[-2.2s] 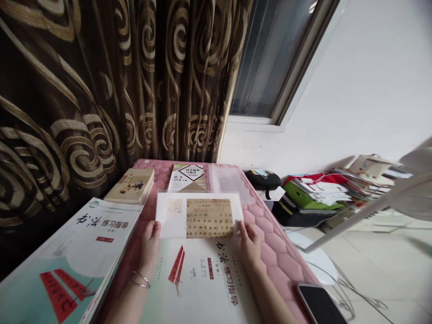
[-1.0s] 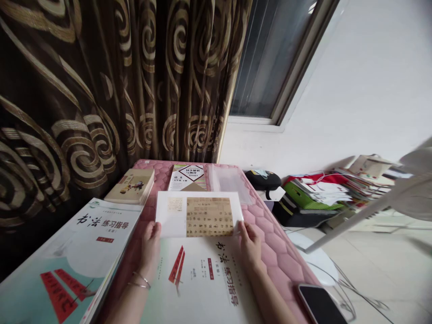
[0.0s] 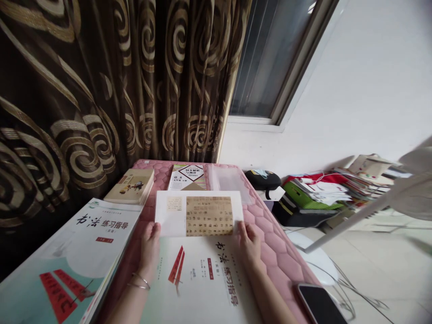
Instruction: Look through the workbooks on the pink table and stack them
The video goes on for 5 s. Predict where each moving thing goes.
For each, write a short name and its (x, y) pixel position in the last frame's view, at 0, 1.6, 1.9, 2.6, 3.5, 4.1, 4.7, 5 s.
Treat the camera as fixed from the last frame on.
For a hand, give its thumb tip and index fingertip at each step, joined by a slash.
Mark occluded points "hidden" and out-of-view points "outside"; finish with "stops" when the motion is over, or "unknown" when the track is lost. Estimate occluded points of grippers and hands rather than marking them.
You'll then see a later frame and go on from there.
calligraphy workbook with clear plastic cover: (198, 250) (198, 263) stops
left hand: (161, 223)/(162, 225) outside unknown
right hand: (240, 221)/(236, 227) (227, 216)/(228, 222) (228, 225)/(230, 232) (223, 226)/(224, 216) (218, 255)/(223, 237) (195, 232)/(200, 219) (214, 215)/(219, 206) (214, 216)/(219, 207)

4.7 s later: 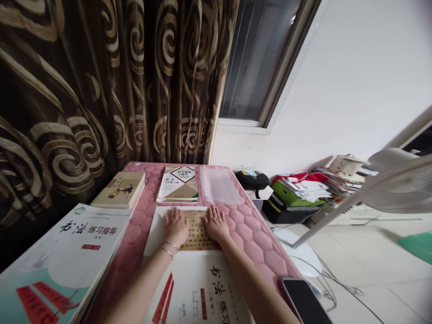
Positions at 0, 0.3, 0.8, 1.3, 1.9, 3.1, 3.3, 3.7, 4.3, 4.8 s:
left hand: (187, 220)/(182, 211) (198, 217)/(194, 207) (171, 218)/(168, 208) (171, 218)/(168, 208) (183, 218)/(180, 208) (168, 237)/(165, 225) (162, 242)/(162, 229) (162, 242)/(161, 231) (162, 243)/(161, 235) (162, 243)/(161, 230)
right hand: (205, 217)/(210, 208) (205, 218)/(209, 208) (185, 215)/(193, 207) (204, 215)/(209, 206) (204, 216)/(209, 206) (207, 219)/(212, 210) (197, 218)/(200, 213) (154, 219)/(164, 215) (154, 222)/(161, 220) (154, 209)/(163, 209)

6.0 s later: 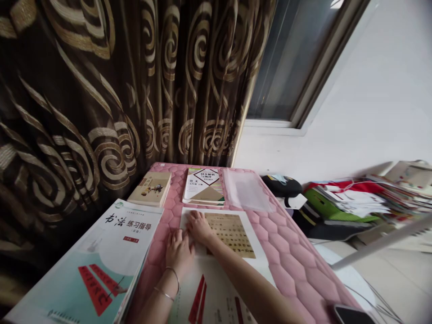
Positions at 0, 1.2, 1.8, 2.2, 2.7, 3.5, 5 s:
left hand: (190, 243)/(187, 231) (254, 246)/(245, 229) (256, 250)/(252, 233) (256, 251)/(252, 233) (256, 251)/(253, 235) (257, 252)/(253, 236) (206, 214)/(204, 208)
right hand: (188, 223)/(187, 215) (252, 236)/(247, 236) (244, 210)/(252, 216) (251, 230)/(257, 228) (246, 214)/(253, 217) (246, 211)/(251, 215) unknown

